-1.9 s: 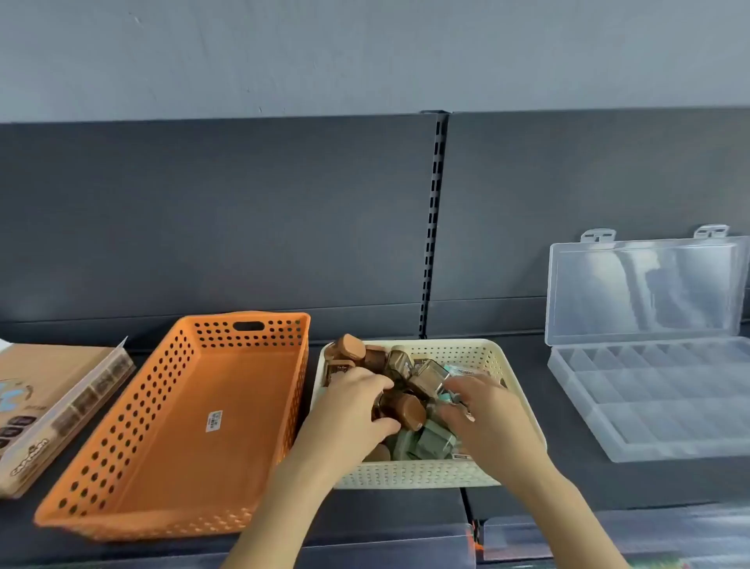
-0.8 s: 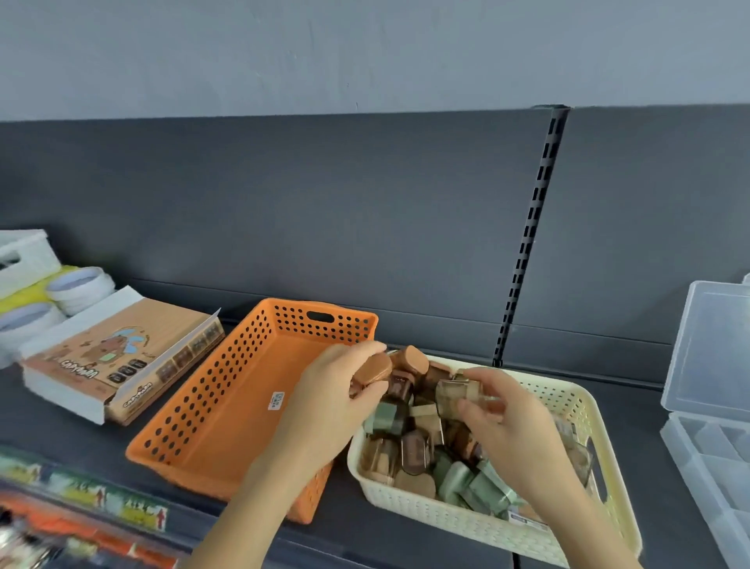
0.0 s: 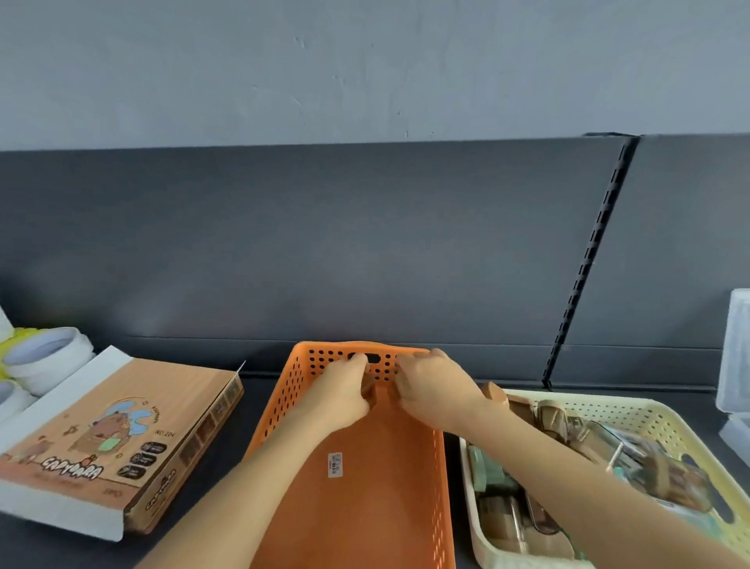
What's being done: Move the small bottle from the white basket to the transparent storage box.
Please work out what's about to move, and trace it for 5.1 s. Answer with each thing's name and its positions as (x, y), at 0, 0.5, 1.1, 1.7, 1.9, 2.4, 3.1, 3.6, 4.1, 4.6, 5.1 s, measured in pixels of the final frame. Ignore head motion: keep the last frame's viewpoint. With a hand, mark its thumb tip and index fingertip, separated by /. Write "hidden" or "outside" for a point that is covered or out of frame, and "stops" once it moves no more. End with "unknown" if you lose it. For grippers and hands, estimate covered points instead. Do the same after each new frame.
brown-capped small bottle: (367, 380) (367, 391) (366, 405) stops
beige-capped translucent bottle: (446, 402) (411, 407) stops
bunch of brown small bottles: hidden hidden (515, 413) (535, 415) (522, 388) (348, 440) (341, 446) (336, 450) stops
amber translucent bottle: hidden hidden (554, 423) (597, 397) (582, 381) (396, 397) (374, 438) (360, 464) stops
green and brown bottle bunch: (492, 472) (492, 472) (492, 472) (492, 472) (492, 472) (492, 472) (492, 472) (492, 472) (497, 452) (492, 435) (378, 468)
bunch of dark brown bottles: (538, 504) (538, 504) (538, 504) (538, 504) (538, 504) (538, 504) (538, 504) (538, 504) (536, 498) (537, 492) (530, 457)
left hand: (366, 396)/(366, 374) (419, 374)/(417, 339) (526, 418)/(515, 386) (534, 430)/(538, 391) (535, 409)/(527, 366) (351, 447)/(336, 430) (436, 446)/(423, 395) (525, 484)/(523, 421) (512, 468)/(520, 411) (507, 454)/(517, 415) (397, 484)/(404, 429)
right hand: (408, 385)/(411, 389) (432, 378)/(434, 363) (544, 440)/(536, 385) (588, 407)/(589, 354) (571, 395)/(576, 348) (389, 416)/(383, 364) (456, 396)/(444, 354) (542, 491)/(529, 421) (540, 523)/(517, 421) (539, 524)/(500, 436) (520, 482)/(490, 421)

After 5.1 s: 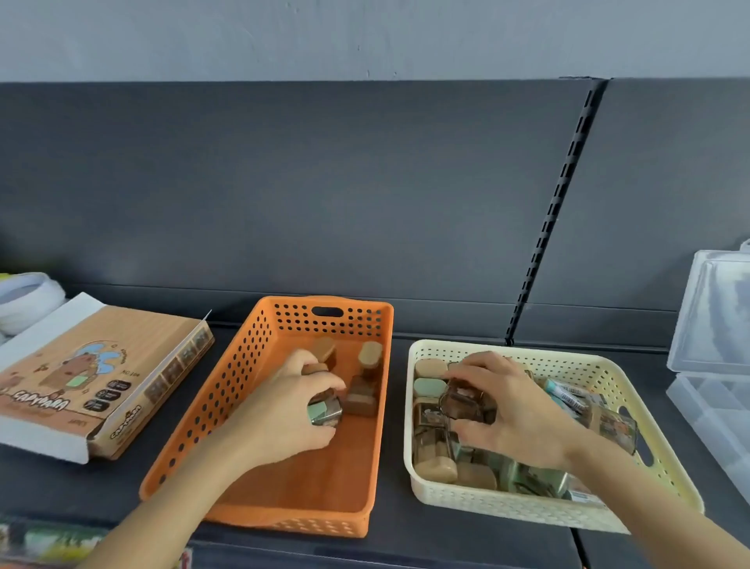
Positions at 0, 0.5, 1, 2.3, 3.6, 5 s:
green and brown bottle bunch: (323, 409) (279, 450) (264, 464) stops
bunch of dark brown bottles: (464, 402) (336, 383) (340, 429) stops
brown translucent bottle: hidden hidden (492, 424) (518, 431) (520, 410) hidden
bunch of green-capped bottles: hidden hidden (523, 472) (560, 450) (600, 387) hidden
left hand: (339, 424)/(351, 376) (293, 463)/(300, 359) (355, 437)/(350, 340) (520, 478)/(537, 403) (525, 420)/(521, 399) (336, 341)/(342, 313)
right hand: (449, 423)/(432, 369) (329, 405)/(318, 361) (388, 370)/(367, 320) (535, 473)/(520, 411) (568, 412)/(579, 380) (378, 348)/(375, 314)

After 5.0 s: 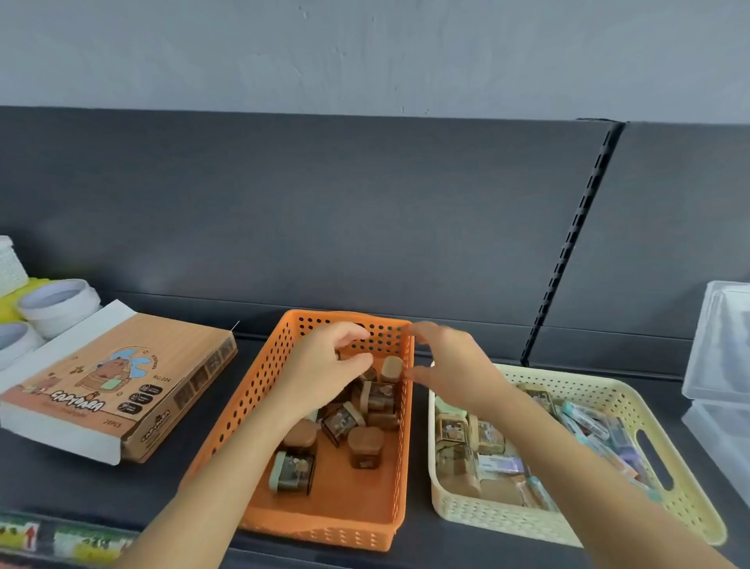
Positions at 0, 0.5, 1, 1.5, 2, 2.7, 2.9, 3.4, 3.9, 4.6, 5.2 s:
green translucent bottle: (508, 398) (508, 398) (509, 405) (481, 378) (331, 395) (334, 391) (334, 391) (334, 391) (334, 391) hidden hidden
olive-brown translucent bottle: (537, 402) (537, 402) (535, 410) (513, 384) (365, 393) (366, 370) (366, 370) (366, 370) (366, 370) hidden hidden
tan-capped clear bottle: hidden (456, 472) (456, 472) (456, 472) (456, 472) (456, 472) (457, 472) (467, 468) (465, 387) (390, 371) (305, 393)
beige-capped small bottle: hidden (488, 437) (488, 437) (488, 437) (488, 437) (488, 437) (487, 436) (497, 427) (515, 404) (494, 378) (352, 398)
left hand: (368, 353)/(374, 327) (483, 385)/(488, 363) (519, 426)/(499, 392) (493, 392)/(486, 355) (344, 413)/(339, 370) (464, 437)/(469, 386) (477, 459)/(478, 406) (481, 483)/(494, 440) (482, 404)/(472, 372) (408, 377)/(410, 349) (320, 393)/(309, 355)
right hand: (407, 362)/(404, 330) (546, 391)/(543, 364) (536, 418)/(537, 386) (515, 398)/(518, 358) (365, 407)/(367, 379) (485, 423)/(470, 390) (486, 438)/(472, 398) (495, 434)/(482, 380) (509, 408)/(498, 369) (473, 391)/(482, 362) (340, 414)/(335, 361)

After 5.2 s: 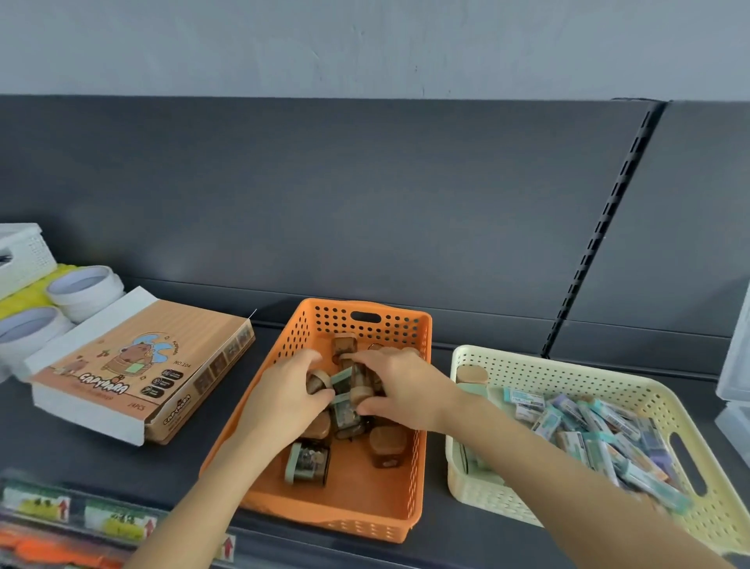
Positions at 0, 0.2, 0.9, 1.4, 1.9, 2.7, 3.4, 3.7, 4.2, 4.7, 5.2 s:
tan-capped clear bottle: (319, 382) (366, 411) hidden hidden hidden hidden hidden hidden hidden hidden hidden
beige-capped small bottle: (366, 389) (406, 404) hidden hidden hidden hidden hidden hidden hidden hidden hidden
bunch of green and olive bottles: (483, 453) (483, 453) (484, 451) (479, 453) (487, 456) (492, 449) (496, 443) (509, 402) (358, 375) (346, 447) (346, 447)
tan-capped translucent bottle: (533, 486) (533, 486) (531, 471) (549, 438) (572, 409) (579, 410) (573, 398) (564, 385) (414, 369) (385, 382) hidden
green-capped small bottle: (473, 400) (473, 400) (473, 400) (473, 400) (473, 400) (473, 400) hidden hidden hidden hidden (492, 400)
left hand: (335, 383)/(324, 345) (363, 373)/(354, 328) (486, 444)/(499, 393) (490, 466)/(498, 414) (485, 457)/(498, 407) (478, 449)/(532, 414) (494, 452)/(504, 439) (511, 418)/(518, 400) (363, 388)/(373, 360) (396, 396)/(395, 329) (482, 386)/(482, 364)
right hand: (354, 404)/(349, 352) (391, 377)/(384, 322) (519, 474)/(500, 442) (539, 441)/(517, 408) (567, 412)/(558, 381) (575, 416)/(569, 384) (574, 400)/(570, 374) (562, 387)/(562, 360) (418, 373)/(411, 341) (445, 357)/(438, 325) (492, 406)/(489, 394)

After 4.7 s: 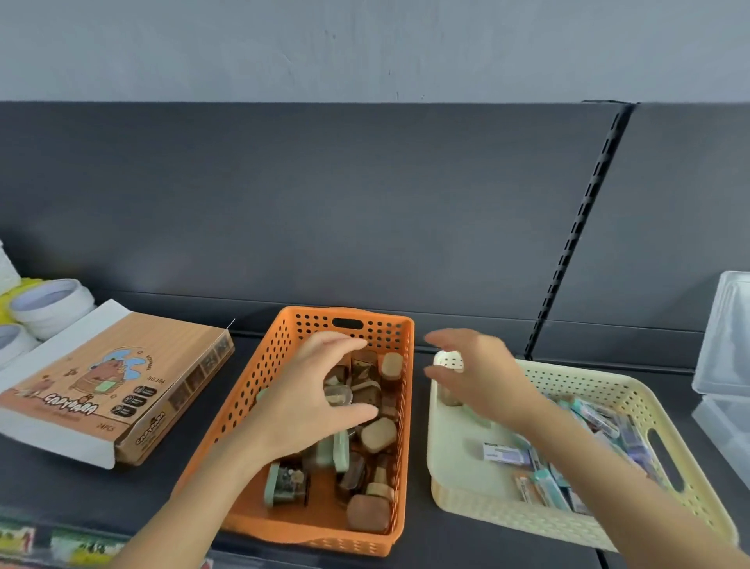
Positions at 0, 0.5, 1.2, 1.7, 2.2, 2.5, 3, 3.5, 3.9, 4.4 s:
beige-capped clear bottle: (451, 392) (461, 383) (446, 372) (326, 384) hidden hidden hidden hidden hidden hidden
green-capped small bottle: hidden (483, 403) (500, 377) (373, 395) (372, 407) (371, 413) stops
bunch of small teal-capped tubes: hidden hidden hidden hidden hidden hidden hidden hidden (597, 460) (623, 442)
small teal-capped labeled tube: hidden hidden hidden hidden hidden hidden hidden hidden (663, 456) outside
left hand: (377, 406)/(374, 337) (465, 391)/(465, 368) (458, 375)/(451, 354) (332, 394)/(325, 366) (454, 393)/(449, 344) (542, 438)/(534, 391) (598, 465)/(580, 417) (613, 474)/(588, 436) (631, 475)/(602, 431) (641, 467)/(614, 421)
right hand: (427, 363)/(419, 331) (476, 411)/(473, 398) (502, 383)/(495, 344) (378, 402)/(370, 375) (480, 404)/(480, 363) (598, 472)/(587, 422) (643, 463)/(634, 438) (653, 461)/(653, 455) (660, 451)/(642, 435) (738, 412)/(744, 402)

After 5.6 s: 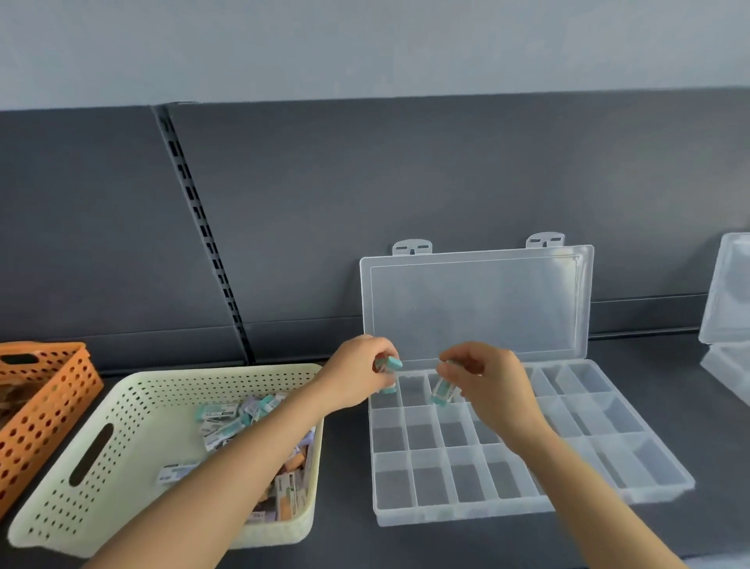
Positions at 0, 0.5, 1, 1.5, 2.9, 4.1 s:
small teal-capped labeled tube: (445, 389) (419, 372) (418, 383) (414, 381) (407, 379) (407, 379)
small teal-capped labeled tube: hidden hidden hidden hidden (246, 422) (220, 409)
small teal-capped labeled tube: hidden hidden hidden hidden (263, 423) (278, 434)
left hand: (395, 374)/(397, 359) (389, 376)/(392, 366) (393, 385)/(395, 363) (391, 380)/(391, 359) (258, 424)/(257, 417) (224, 421)/(223, 413)
right hand: (441, 363)/(439, 362) (425, 360)/(419, 355) (419, 367)/(410, 366) (413, 365)/(409, 368) (292, 406)/(266, 413) (268, 447)/(272, 429)

